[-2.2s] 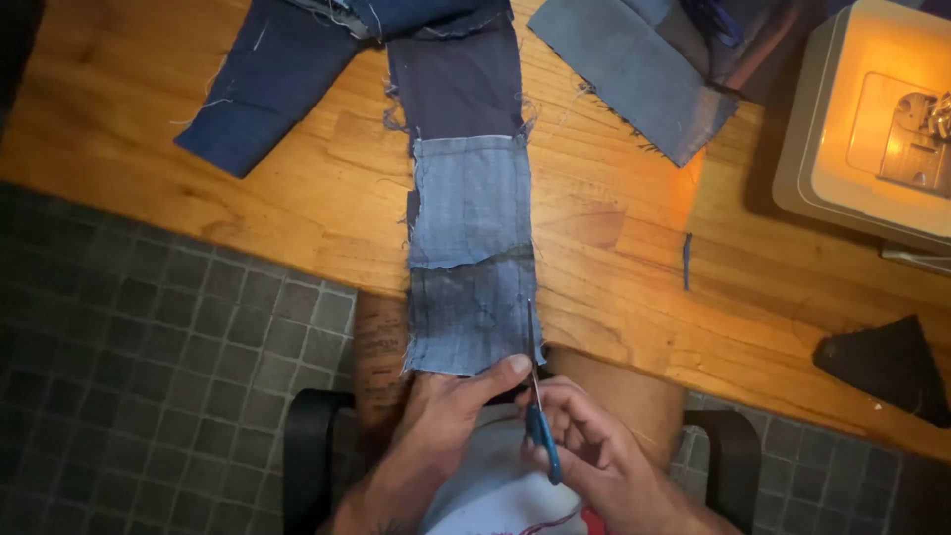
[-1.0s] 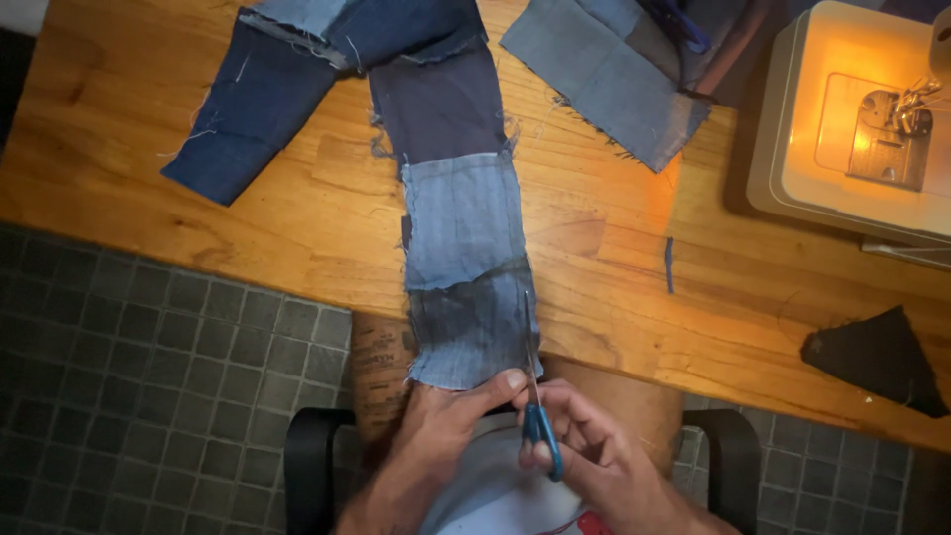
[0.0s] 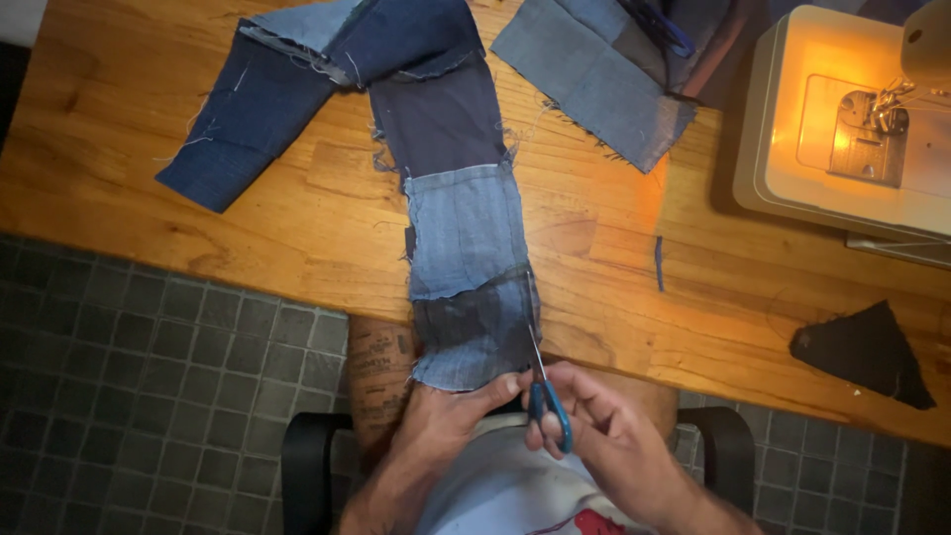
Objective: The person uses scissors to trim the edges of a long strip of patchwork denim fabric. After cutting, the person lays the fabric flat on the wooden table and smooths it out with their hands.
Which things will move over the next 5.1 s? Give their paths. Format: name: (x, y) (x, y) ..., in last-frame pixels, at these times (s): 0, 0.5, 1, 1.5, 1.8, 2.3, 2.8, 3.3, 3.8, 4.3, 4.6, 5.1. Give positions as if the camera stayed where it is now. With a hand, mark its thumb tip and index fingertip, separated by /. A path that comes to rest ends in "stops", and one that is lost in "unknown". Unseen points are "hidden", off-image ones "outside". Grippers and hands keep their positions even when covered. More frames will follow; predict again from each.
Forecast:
long patchwork denim strip: (443, 140) (448, 142) (447, 148) (446, 150) (449, 155) (449, 160) (464, 179) (481, 184) (463, 186) (465, 192) stops
blue-handled scissors: (541, 377) (542, 374) (541, 374) (541, 376) (541, 379) (565, 392) (577, 409) (615, 408) (588, 395) (586, 406) stops
left hand: (519, 376)/(504, 348) (514, 388)/(512, 358) (515, 399)/(510, 356) (513, 405)/(518, 379) (514, 413)/(526, 379) (410, 351)/(425, 358) (484, 385)/(486, 368) (566, 352)/(555, 318) (549, 321)/(517, 300) (554, 334)/(525, 316) (556, 320)/(530, 305) (569, 337)/(555, 319)
right hand: (547, 422)/(522, 388) (541, 420)/(523, 382) (537, 418)/(525, 380) (534, 422)/(527, 380) (538, 421)/(529, 379) (584, 441)/(552, 393) (591, 458)/(559, 416) (627, 454)/(605, 404) (598, 447)/(581, 396) (590, 449)/(565, 404) (588, 455)/(571, 409) (581, 452)/(557, 400)

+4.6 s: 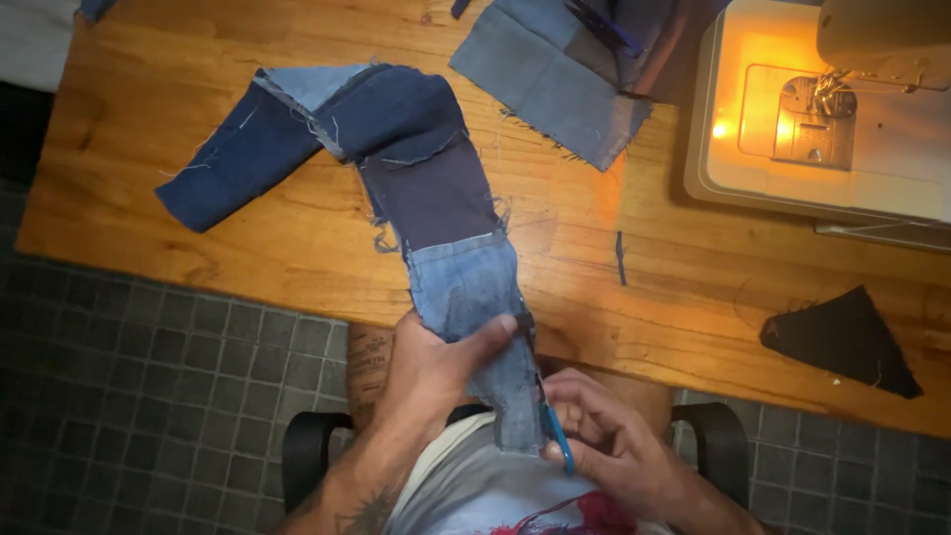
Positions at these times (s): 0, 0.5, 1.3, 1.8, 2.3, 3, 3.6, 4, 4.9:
long patchwork denim strip: (428, 198) (429, 199) (433, 202) (438, 205) (437, 209) (441, 213) (433, 235) (432, 242) (432, 248)
left hand: (509, 318)/(493, 305) (523, 334)/(513, 317) (517, 324)/(494, 299) (525, 332)/(514, 306) (530, 337)/(516, 312) (509, 327)/(500, 319) (476, 400)/(498, 340) (512, 333)/(511, 293) (528, 342)/(518, 314)
right hand: (550, 448)/(536, 405) (537, 445)/(519, 396) (545, 445)/(528, 402) (542, 445)/(524, 402) (545, 444)/(527, 403) (549, 445)/(534, 401) (562, 452)/(542, 416) (558, 453)/(537, 411) (541, 449)/(529, 407)

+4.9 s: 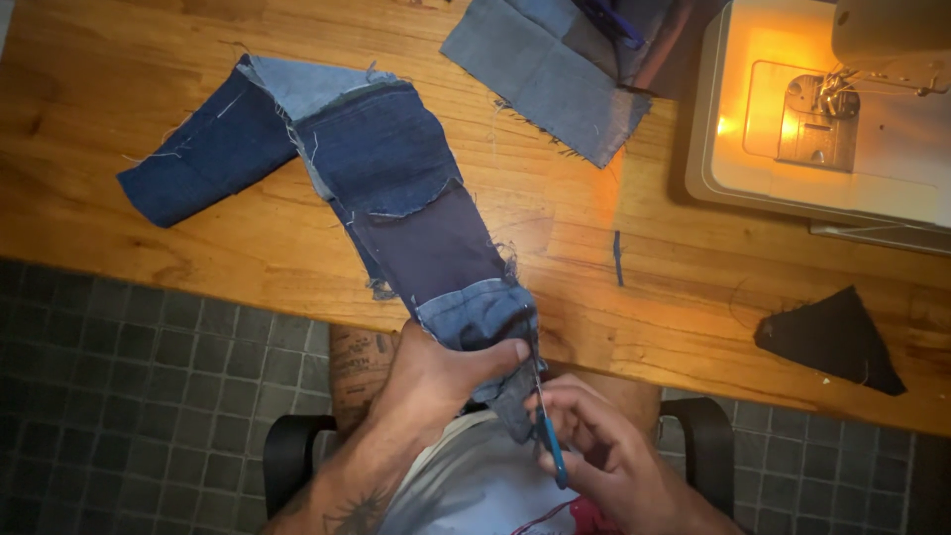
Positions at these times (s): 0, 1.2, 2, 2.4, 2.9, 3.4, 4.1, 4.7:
long patchwork denim strip: (425, 245) (430, 250) (430, 249) (433, 255) (440, 257) (450, 264) stops
left hand: (527, 345)/(515, 315) (531, 340)/(515, 307) (523, 336)/(507, 301) (527, 343)/(512, 309) (529, 356)/(515, 326) (518, 353)/(512, 288) (536, 344)/(516, 284) (536, 351)/(511, 274)
right hand: (539, 453)/(526, 410) (547, 454)/(528, 407) (545, 453)/(527, 408) (549, 447)/(529, 400) (561, 446)/(538, 401) (559, 451)/(541, 406) (546, 451)/(539, 394) (554, 444)/(544, 395)

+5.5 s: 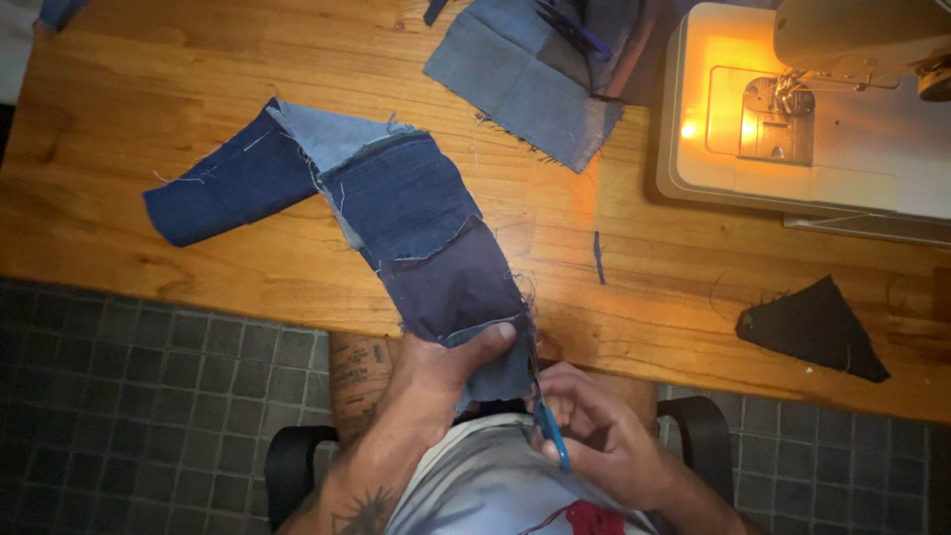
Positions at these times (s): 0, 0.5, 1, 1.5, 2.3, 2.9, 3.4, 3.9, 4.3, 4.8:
long patchwork denim strip: (443, 273) (444, 276) (446, 278) (452, 280) (448, 287) (421, 269) (430, 217) (431, 214) stops
blue-handled scissors: (539, 398) (539, 395) (539, 391) (542, 389) (543, 398) (561, 377) (567, 238) (535, 302) (527, 295) (519, 278)
left hand: (510, 329)/(492, 276) (518, 334)/(503, 289) (518, 335)/(507, 293) (517, 341)/(506, 307) (514, 331)/(487, 278) (394, 393)/(422, 363) (464, 192)/(443, 154) (502, 182)/(460, 163) (506, 233)/(474, 216) (512, 202)/(469, 186)
right hand: (544, 448)/(535, 397) (540, 442)/(524, 400) (536, 436)/(520, 396) (543, 435)/(528, 392) (546, 439)/(531, 396) (573, 396)/(545, 352) (570, 285)/(563, 227) (533, 349)/(518, 305) (521, 342)/(515, 277) (528, 322)/(516, 269)

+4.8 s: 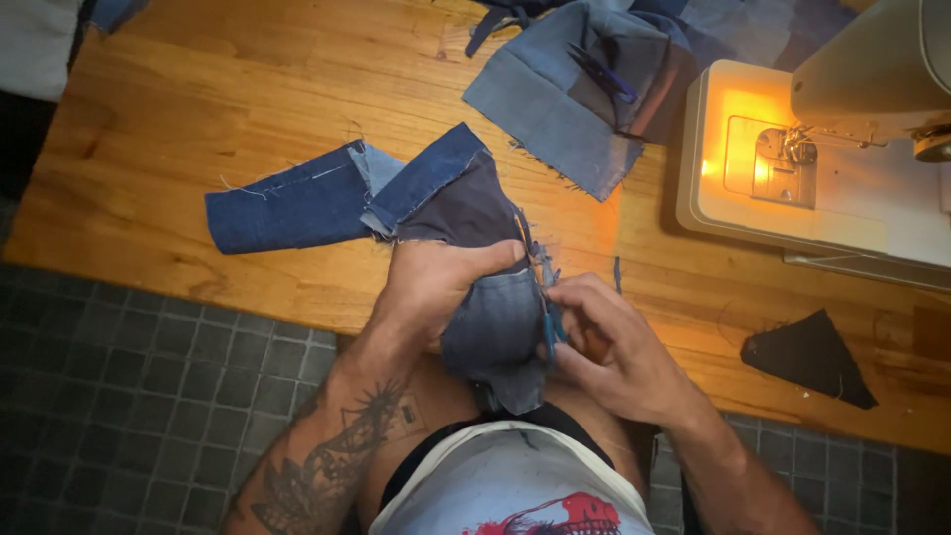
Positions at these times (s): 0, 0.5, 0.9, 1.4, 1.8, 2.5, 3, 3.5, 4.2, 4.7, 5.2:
long patchwork denim strip: (461, 232) (468, 229) (469, 229) (476, 237) (472, 235) (470, 242) stops
blue-handled scissors: (544, 302) (555, 309) (555, 305) (558, 306) (558, 313) (557, 314) (553, 311) (552, 315) (550, 324) (547, 319) (545, 309)
left hand: (548, 231)/(499, 212) (543, 237)/(503, 214) (539, 248)/(499, 226) (548, 265)/(507, 231) (541, 228)/(496, 187) (534, 244)/(493, 199) (537, 257)/(502, 208) (527, 266)/(518, 222) (522, 250)/(511, 212) (520, 244)/(504, 210) (521, 248)/(504, 220)
right hand: (551, 343)/(542, 293) (552, 350)/(538, 314) (548, 348)/(536, 304) (548, 347)/(534, 304) (558, 353)/(544, 305) (555, 357)/(537, 316) (547, 360)/(532, 311) (556, 354)/(536, 314) (548, 361)/(535, 325) (546, 358)/(527, 315) (543, 350)/(526, 304)

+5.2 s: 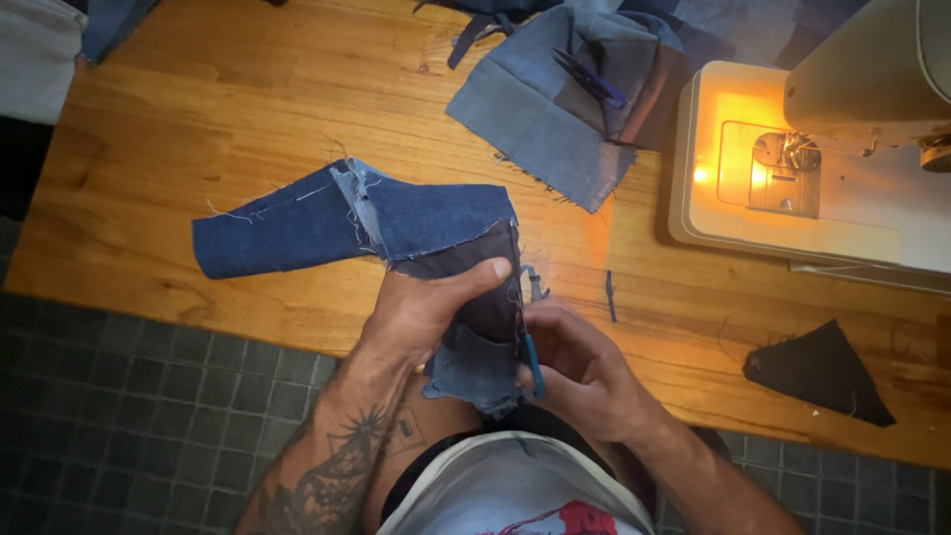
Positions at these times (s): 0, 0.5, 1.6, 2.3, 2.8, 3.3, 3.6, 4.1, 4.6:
long patchwork denim strip: (450, 263) (454, 266) (456, 266) (443, 244) (429, 244) (375, 314) (380, 261) (405, 258) (408, 257)
blue-handled scissors: (526, 330) (526, 323) (532, 331) (541, 333) (533, 316) (530, 333) (510, 347) (500, 341) (503, 339)
left hand: (503, 265)/(486, 236) (505, 267)/(497, 232) (505, 252)/(494, 217) (493, 258)/(476, 220) (475, 276)/(458, 219) (316, 211)/(350, 153) (417, 241)/(416, 210) (470, 271)/(445, 225) (474, 273)/(449, 236)
right hand: (523, 373)/(507, 324) (524, 363)/(509, 317) (540, 371)/(516, 328) (535, 382)/(523, 320) (519, 373)/(529, 311) (509, 390)/(506, 336) (507, 401)/(496, 335) (502, 387)/(476, 329) (499, 378)/(481, 332)

